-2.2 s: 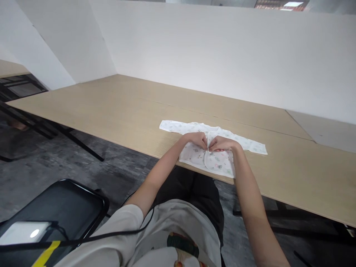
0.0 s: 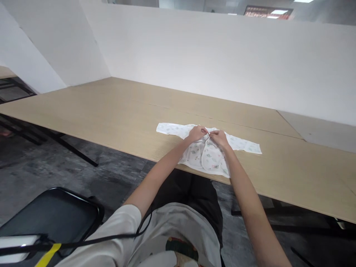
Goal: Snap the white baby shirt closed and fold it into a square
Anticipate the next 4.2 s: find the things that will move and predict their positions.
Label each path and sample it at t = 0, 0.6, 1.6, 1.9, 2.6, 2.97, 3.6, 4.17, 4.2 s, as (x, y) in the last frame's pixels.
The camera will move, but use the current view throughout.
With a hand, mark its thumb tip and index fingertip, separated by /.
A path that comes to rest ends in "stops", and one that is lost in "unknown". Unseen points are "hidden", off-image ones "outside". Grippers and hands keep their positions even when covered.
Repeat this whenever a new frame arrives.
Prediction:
left hand: (205, 133)/(208, 134) (207, 133)/(208, 131) (206, 143)/(208, 142) (205, 142)/(208, 141) (207, 139)/(208, 136) (204, 140)/(208, 136) (204, 150)/(206, 150) stops
right hand: (211, 135)/(209, 135) (206, 135)/(209, 136) (211, 142)/(211, 144) (210, 142)/(209, 143) (206, 141)/(208, 143) (207, 142)/(209, 143) (205, 152)/(209, 154) (208, 154)/(211, 154) (208, 154)/(211, 154)

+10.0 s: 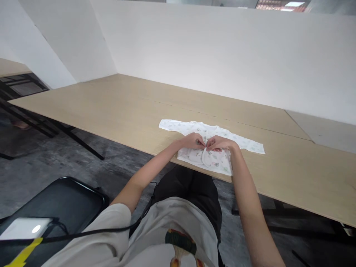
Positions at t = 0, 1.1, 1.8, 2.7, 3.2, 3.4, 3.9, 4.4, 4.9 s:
white patterned baby shirt: (205, 148) (205, 148) (206, 147) (206, 146) (212, 123) (207, 145) (208, 145) (207, 145) (210, 147)
left hand: (204, 148)/(206, 149) (205, 149)/(203, 147) (205, 149)/(206, 146) (178, 124)/(176, 122) (172, 106)/(170, 106) (166, 132)/(166, 132) (159, 131)/(158, 129) (159, 132)/(159, 131) (201, 129)/(201, 128)
right hand: (207, 151)/(207, 150) (206, 150)/(209, 151) (205, 148)/(209, 151) (249, 140)/(248, 139) (274, 137)/(278, 134) (265, 164)/(259, 164) (272, 164)/(271, 163) (211, 139)/(211, 131) (160, 222)/(155, 217)

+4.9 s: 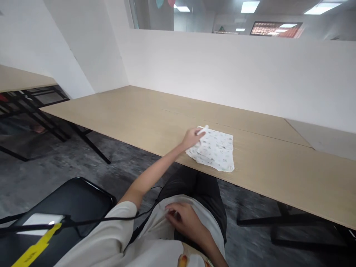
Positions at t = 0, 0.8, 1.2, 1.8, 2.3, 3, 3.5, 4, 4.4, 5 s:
white patterned baby shirt: (213, 149) (212, 149) (214, 151) (212, 145) (212, 146) (219, 125) (222, 138) (211, 158) (209, 150) (209, 150)
left hand: (205, 133)/(205, 133) (190, 152)/(194, 152) (194, 143)/(198, 141) (193, 132)/(194, 127) (197, 134)/(196, 135) (200, 109)/(198, 111) (205, 105)/(200, 103) (177, 130)/(174, 129) (194, 128)/(196, 128) (211, 136)/(210, 137)
right hand: (169, 217)/(163, 212) (232, 170)/(227, 167) (245, 157)/(245, 150) (233, 140)/(234, 140) (229, 142)/(229, 143) (251, 118)/(251, 121) (255, 114)/(258, 117) (253, 154)/(252, 150) (233, 136)/(232, 133) (214, 138)/(211, 137)

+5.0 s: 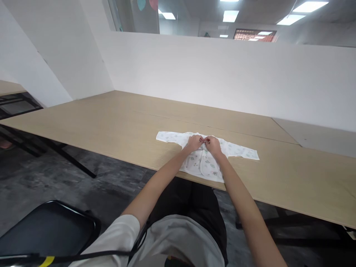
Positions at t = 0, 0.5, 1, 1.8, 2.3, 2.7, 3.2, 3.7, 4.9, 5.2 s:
left hand: (205, 141)/(204, 142) (205, 140)/(206, 142) (204, 148)/(203, 149) (207, 147)/(205, 149) (203, 157)/(204, 157) (201, 158)/(203, 158) (203, 156)/(204, 157) (202, 158)/(205, 157) (199, 146)/(203, 146) (199, 139)/(203, 138)
right hand: (207, 142)/(204, 142) (207, 142)/(207, 138) (208, 146)/(208, 144) (206, 147)/(207, 143) (207, 151)/(207, 152) (206, 160)/(207, 161) (205, 159)/(208, 159) (205, 159)/(209, 158) (208, 148)/(215, 151) (202, 139)/(206, 142)

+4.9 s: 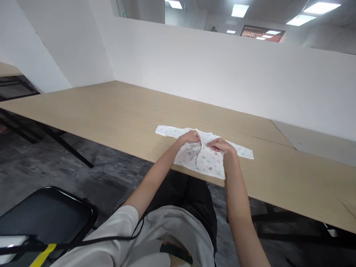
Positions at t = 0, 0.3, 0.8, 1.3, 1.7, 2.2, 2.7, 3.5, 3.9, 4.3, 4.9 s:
left hand: (197, 142)/(201, 143) (198, 135)/(202, 135) (202, 138)/(204, 137) (203, 136)/(204, 136) (203, 136)/(204, 135) (204, 136)/(205, 136) (198, 137)/(200, 139) (201, 146)/(204, 146) (201, 144)/(204, 145) (202, 143)/(204, 144) (202, 143)/(203, 141)
right hand: (206, 145)/(212, 147) (201, 135)/(205, 139) (206, 139)/(205, 140) (205, 139)/(206, 139) (206, 139)/(204, 139) (205, 139)/(205, 139) (207, 139)/(206, 141) (200, 144)/(210, 147) (204, 145)/(205, 144) stops

